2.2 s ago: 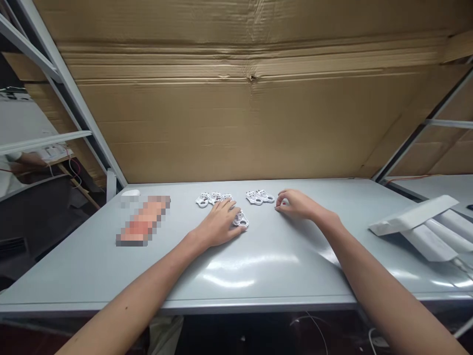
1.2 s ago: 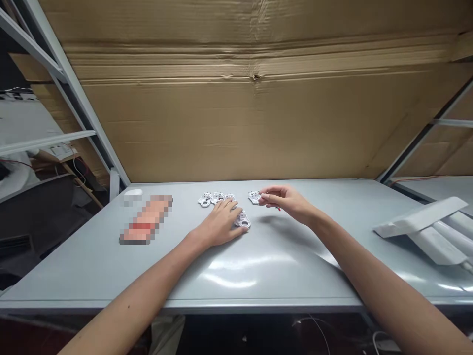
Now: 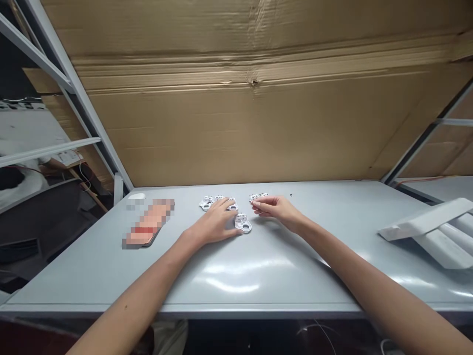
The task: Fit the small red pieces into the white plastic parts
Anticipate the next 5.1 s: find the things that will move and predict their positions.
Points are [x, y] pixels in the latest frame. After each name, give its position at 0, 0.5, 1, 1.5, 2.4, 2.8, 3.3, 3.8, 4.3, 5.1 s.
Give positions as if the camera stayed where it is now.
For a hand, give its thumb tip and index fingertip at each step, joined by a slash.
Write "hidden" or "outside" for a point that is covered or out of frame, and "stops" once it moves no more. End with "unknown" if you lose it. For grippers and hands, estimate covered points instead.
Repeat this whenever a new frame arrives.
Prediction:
white plastic part: [243, 224] [244, 224] [244, 225] [241, 223] [242, 206] [241, 202] stops
white plastic part: [255, 198] [255, 198] [255, 198] [255, 198] [255, 198] [255, 198] [255, 200] [259, 209] [244, 222] [243, 223]
small red piece: [253, 205] [246, 217] hidden hidden hidden hidden hidden hidden hidden hidden
left hand: [241, 231]/[239, 220] [241, 229]/[241, 219] [241, 230]/[241, 219] [238, 232]/[239, 209] [240, 231]/[237, 215] [239, 230]/[238, 214] [240, 230]/[242, 217] [245, 234]/[242, 232] [234, 221]/[241, 218] [245, 231]/[245, 215]
right hand: [252, 204]/[250, 209] [248, 220]/[245, 223] [249, 220]/[245, 224] [246, 231]/[238, 215] [243, 225]/[241, 222] [242, 219]/[238, 212] [265, 208]/[250, 195] [260, 216]/[255, 212] [260, 203]/[254, 198] [281, 208]/[280, 211]

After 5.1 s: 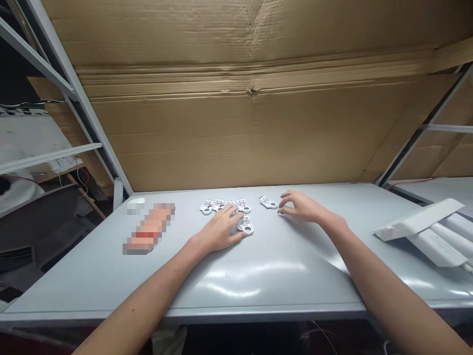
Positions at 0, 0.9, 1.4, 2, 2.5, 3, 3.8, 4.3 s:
white plastic part: [245, 226] [246, 226] [246, 226] [246, 224] [246, 226] [245, 224] [247, 222] [258, 210]
small red piece: [279, 212] [254, 205] [253, 206] [247, 212] hidden hidden hidden hidden
right hand: [281, 211]/[280, 214] [257, 204]/[252, 203] [254, 205]/[254, 206] [247, 214]/[246, 215] [249, 220]/[243, 221] [251, 223]/[245, 226] [250, 233]/[240, 220] [260, 216]/[253, 211]

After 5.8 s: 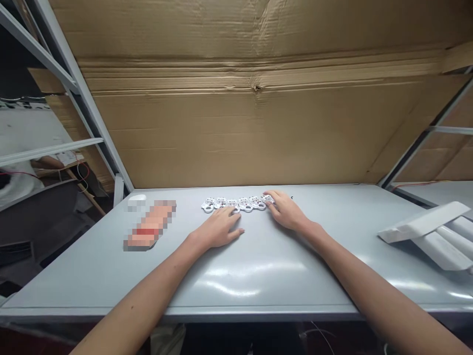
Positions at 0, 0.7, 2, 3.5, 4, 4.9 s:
white plastic part: [269, 199] [276, 217] [250, 223] stops
small red piece: hidden hidden [260, 202] [252, 208] hidden hidden
right hand: [268, 201]/[261, 194] [275, 222]/[266, 216] [259, 203]/[258, 206] [252, 211]/[250, 213] [256, 221]/[249, 226] [258, 230]/[250, 230]

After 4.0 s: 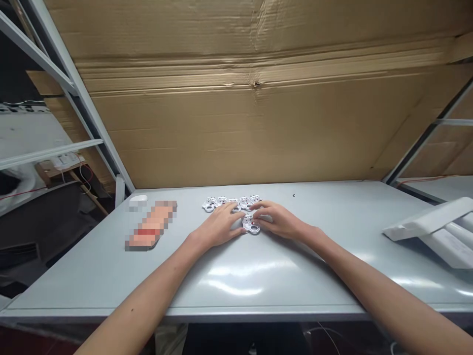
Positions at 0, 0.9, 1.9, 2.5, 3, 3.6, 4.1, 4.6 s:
white plastic part: [251, 224] [252, 224] [277, 200] [270, 200] [266, 197] [266, 197] [270, 197] [271, 199]
left hand: [246, 231]/[247, 219] [247, 231]/[247, 220] [252, 230]/[251, 215] [254, 233]/[251, 215] [257, 235]/[252, 212] [239, 217]/[235, 202] [243, 230]/[234, 208] [244, 232]/[237, 210]
right hand: [257, 220]/[250, 225] [259, 229]/[251, 229] [275, 205]/[271, 191] [270, 204]/[264, 200] [263, 210]/[260, 204] [259, 215]/[255, 202] [251, 227]/[247, 206] [251, 226]/[247, 207]

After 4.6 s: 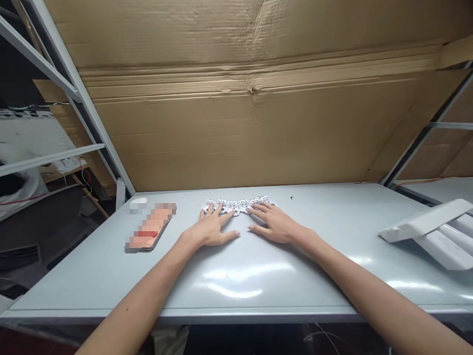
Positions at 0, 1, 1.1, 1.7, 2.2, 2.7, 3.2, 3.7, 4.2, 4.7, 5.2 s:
left hand: [241, 234]/[235, 212] [242, 220]/[238, 205] [242, 220]/[238, 205] [248, 233]/[241, 230] [246, 234]/[243, 226] [246, 234]/[242, 225] [246, 234]/[242, 226] [239, 224]/[235, 223] [215, 208]/[215, 195] [216, 208]/[218, 196] [217, 208]/[214, 193]
right hand: [248, 228]/[245, 210] [249, 217]/[249, 206] [249, 218]/[249, 205] [252, 230]/[247, 224] [250, 232]/[246, 221] stops

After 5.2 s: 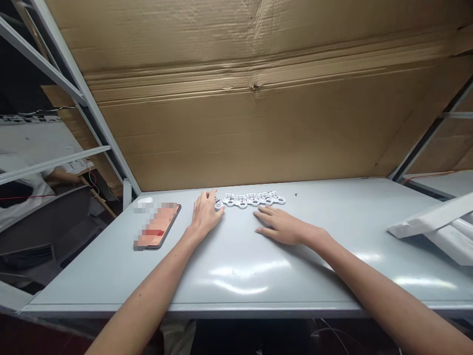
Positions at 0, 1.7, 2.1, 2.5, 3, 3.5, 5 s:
white plastic part: [219, 203] [251, 224] [251, 223] [251, 222] [252, 222] [248, 224] [215, 200]
small red piece: hidden hidden [256, 202] [271, 198] [278, 194] [290, 203] [290, 207]
left hand: [222, 206]/[218, 191] [258, 232]/[250, 224] [257, 231]/[248, 225] [255, 232]/[250, 225] [256, 231]/[252, 218] [252, 233]/[249, 221] [234, 213]/[236, 208]
right hand: [255, 231]/[252, 217] [257, 221]/[251, 228] [260, 202]/[256, 204] [269, 204]/[268, 196] [276, 192]/[271, 193] [292, 205]/[288, 206] [251, 230]/[244, 222]

